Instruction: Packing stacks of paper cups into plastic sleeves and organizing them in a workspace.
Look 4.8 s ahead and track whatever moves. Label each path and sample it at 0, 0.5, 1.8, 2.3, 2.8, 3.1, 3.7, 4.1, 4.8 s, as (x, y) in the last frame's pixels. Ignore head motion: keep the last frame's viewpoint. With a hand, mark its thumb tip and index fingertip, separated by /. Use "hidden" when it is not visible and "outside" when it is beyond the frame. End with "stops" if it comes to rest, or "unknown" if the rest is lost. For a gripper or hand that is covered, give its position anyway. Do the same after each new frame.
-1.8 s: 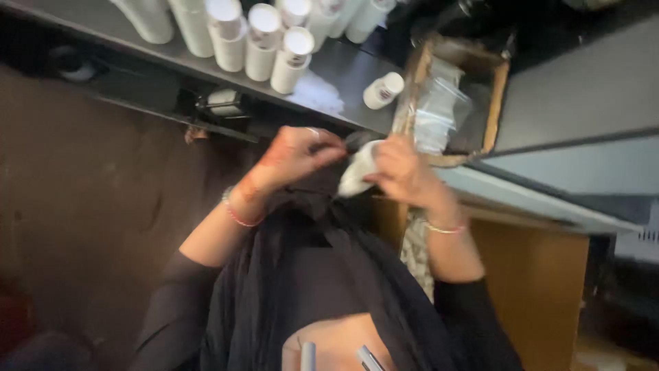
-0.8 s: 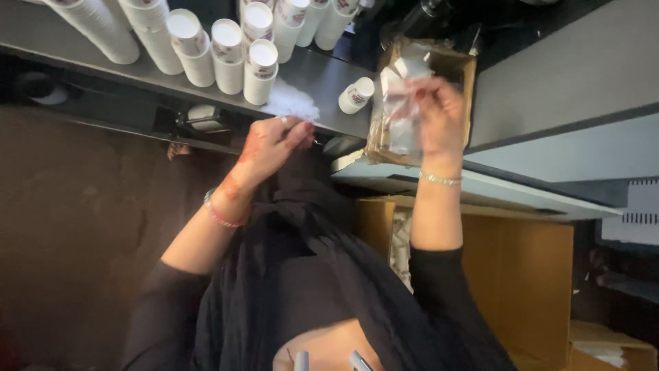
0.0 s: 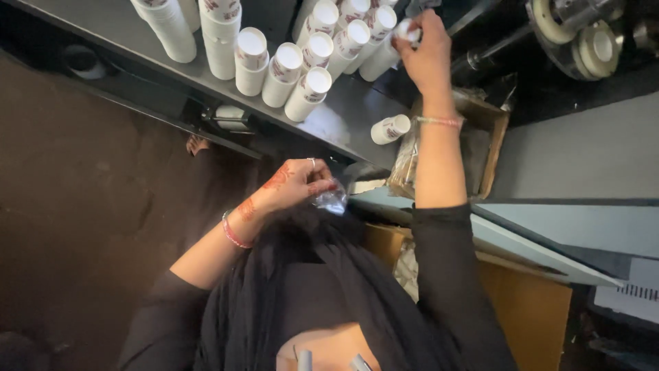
clear plastic sleeve: (334, 196) (331, 198) (356, 128) (325, 173) (330, 209) (395, 207) hidden hidden hidden
stack of white paper cups: (388, 52) (331, 103) (331, 103) (327, 165) (334, 205) (395, 211) hidden hidden hidden
clear plastic sleeve: hidden hidden hidden hidden hidden hidden (427, 143) (408, 166) (319, 193)
left hand: (332, 185)/(326, 184) (332, 182)/(342, 177) (327, 93)/(334, 94) (319, 131)/(318, 125) (346, 188)/(346, 171) (349, 173)/(348, 168) (327, 164)/(324, 159) (371, 151)/(370, 147) (329, 166)/(322, 168)
right hand: (399, 34)/(417, 24) (357, 114)/(365, 100) (363, 72)/(364, 70) (342, 117)/(341, 115) (356, 163)/(363, 161) (396, 207)/(404, 204) (433, 127)/(436, 127) (424, 175)/(423, 171) (387, 16)/(397, 10)

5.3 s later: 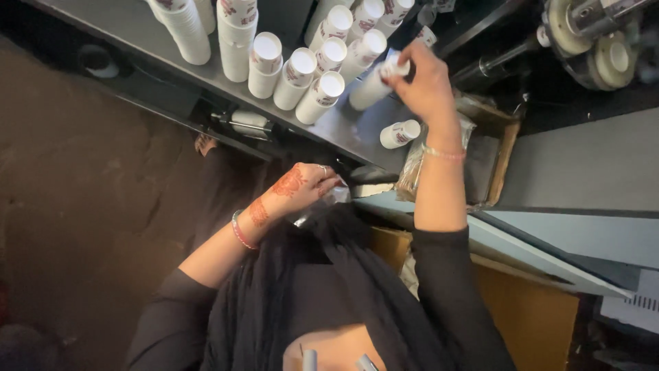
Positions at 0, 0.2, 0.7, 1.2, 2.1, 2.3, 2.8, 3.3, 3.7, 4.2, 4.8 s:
clear plastic sleeve: (327, 201) (326, 205) (351, 196) (343, 211) (353, 186) (337, 208) (339, 218) hidden hidden hidden hidden
stack of white paper cups: (377, 85) (349, 112) (352, 117) (352, 117) (351, 167) (337, 210) (342, 221) hidden hidden hidden hidden
clear plastic sleeve: hidden hidden hidden hidden hidden hidden hidden (444, 159) (453, 157) (428, 178) (337, 208)
left hand: (337, 182)/(335, 182) (339, 189)/(342, 186) (336, 164)/(349, 149) (346, 198)/(342, 195) (333, 128)/(332, 124) (343, 131)/(346, 124) (361, 205)/(359, 188) (357, 178)/(352, 177) (347, 172)/(340, 174) (419, 170)/(421, 155) (318, 163)/(302, 168)
right hand: (387, 76)/(404, 60) (355, 115)/(372, 98) (354, 184)/(356, 182) (333, 166)/(336, 168) (360, 118)/(359, 113) (344, 156)/(341, 153) (357, 220)/(373, 210) (453, 142)/(460, 136) (461, 142)/(465, 141) (431, 186)/(434, 182) (387, 65)/(392, 55)

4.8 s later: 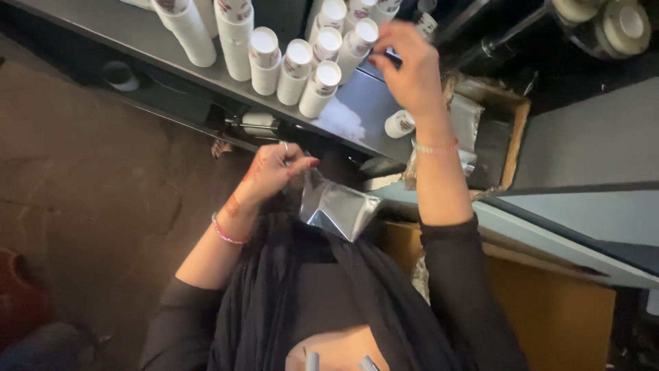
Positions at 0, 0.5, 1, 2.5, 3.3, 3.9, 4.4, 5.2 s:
clear plastic sleeve: (338, 206) (325, 202) (322, 207) (316, 175) (315, 180) (280, 171) (252, 153) (254, 151)
stack of white paper cups: (355, 48) (350, 77) (351, 97) (416, 154) (373, 166) (334, 146) (326, 119) (318, 90)
few nested paper cups: hidden hidden hidden (330, 146) (320, 153) (285, 129) (249, 107) (241, 103)
left hand: (315, 162)/(301, 168) (315, 168)/(305, 175) (323, 162)/(296, 171) (310, 148)/(311, 148) (306, 150)/(306, 155) (267, 134)/(273, 134) (230, 116)/(241, 111) (227, 110)/(241, 102)
right hand: (377, 59)/(380, 48) (354, 75)/(371, 52) (342, 113)/(357, 78) (381, 165)/(418, 131) (342, 175)/(368, 146) (310, 158)/(342, 116) outside outside

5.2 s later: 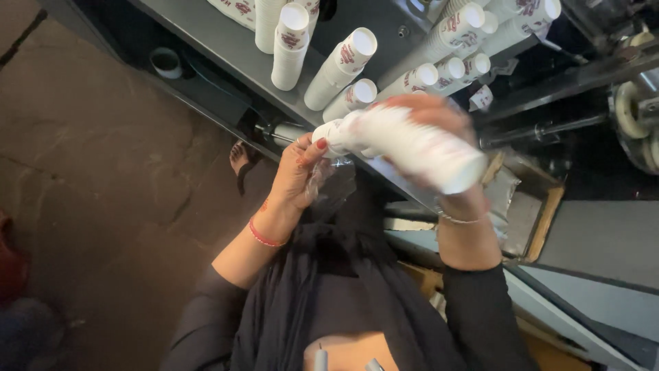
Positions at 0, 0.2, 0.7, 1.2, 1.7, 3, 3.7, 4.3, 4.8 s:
clear plastic sleeve: (333, 182) (329, 186) (325, 192) (355, 202) (365, 216) (370, 221) (374, 226) (370, 223) (357, 214)
stack of white paper cups: (417, 147) (513, 70) (462, 125) (414, 177) (437, 202) (502, 216) (470, 217) (532, 236) (410, 171)
few nested paper cups: (334, 137) (341, 136) (335, 142) (370, 169) (393, 192) (393, 190) (398, 196) (403, 201) hidden
left hand: (322, 141)/(331, 135) (321, 140)/(330, 138) (315, 146)/(325, 140) (359, 168)/(364, 168) (370, 181)/(377, 189) (372, 188)/(381, 194) (397, 205)/(403, 209) (388, 201)/(397, 196) (374, 195)/(374, 194)
right hand: (475, 23)/(494, 7) (482, 15)/outside outside (402, 197)/(423, 158) (420, 221)/(444, 188) (452, 222)/(466, 188) (433, 222)/(461, 195) (467, 231)/(503, 206) (389, 182)/(403, 161)

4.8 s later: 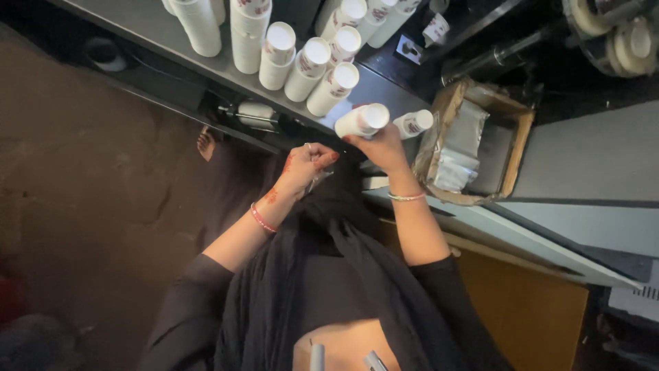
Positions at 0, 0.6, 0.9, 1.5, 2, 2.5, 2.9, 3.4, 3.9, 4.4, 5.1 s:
clear plastic sleeve: (320, 178) (319, 172) (321, 169) (331, 168) (332, 161) hidden hidden hidden (343, 187) (359, 216) (350, 199)
stack of white paper cups: (361, 122) (356, 109) (356, 109) (356, 109) (356, 109) (347, 125) (343, 126) (342, 107) stops
short stack of paper cups: (414, 124) (413, 121) (409, 119) (377, 116) (425, 109) (374, 115) (372, 116) (398, 89) (390, 82) stops
left hand: (334, 155)/(335, 154) (331, 150)/(328, 152) (330, 152)/(329, 153) (338, 152)/(333, 154) (340, 143)/(332, 149) (347, 134)/(336, 138) (355, 139)/(344, 141) (349, 163)/(340, 162) (342, 161)/(349, 152) (335, 166)/(337, 166) (349, 180)/(338, 181)
right hand: (344, 138)/(355, 112) (415, 120)/(434, 96) (417, 120)/(435, 96) (381, 136)/(399, 110) (407, 120)/(435, 94) (359, 133)/(377, 104) (357, 133)/(375, 105) (389, 95)/(415, 80) (347, 195)/(344, 188) (343, 173)/(339, 161) (341, 154)/(344, 158)

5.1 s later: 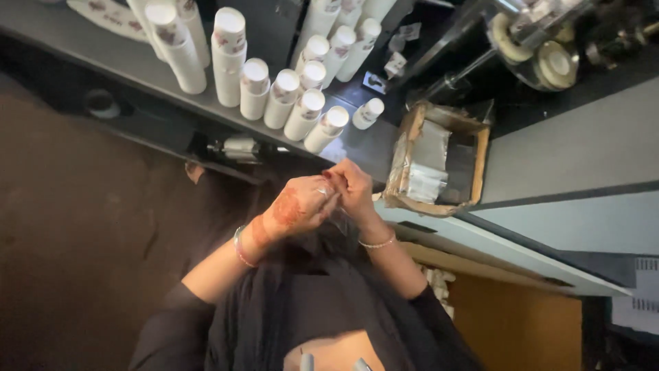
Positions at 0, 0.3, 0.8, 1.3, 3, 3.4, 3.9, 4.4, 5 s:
clear plastic sleeve: (338, 214) (360, 167) (334, 206) (338, 211) hidden hidden hidden hidden hidden
stack of white paper cups: (326, 130) (326, 130) (328, 187) (333, 219) hidden hidden hidden hidden hidden
long stack of white paper cups: hidden hidden hidden hidden hidden (358, 129) (375, 121) (362, 122) (424, 106)
left hand: (335, 196)/(325, 198) (324, 148)/(330, 146) (310, 160)/(309, 156) (345, 207)/(347, 182) (357, 142)/(355, 139) (283, 93)/(322, 95) (309, 161)/(299, 138) (336, 159)/(328, 140) (351, 153)/(335, 126)
right hand: (327, 173)/(330, 177) (356, 123)/(357, 124) (329, 149)/(330, 145) (367, 155)/(368, 155) unknown

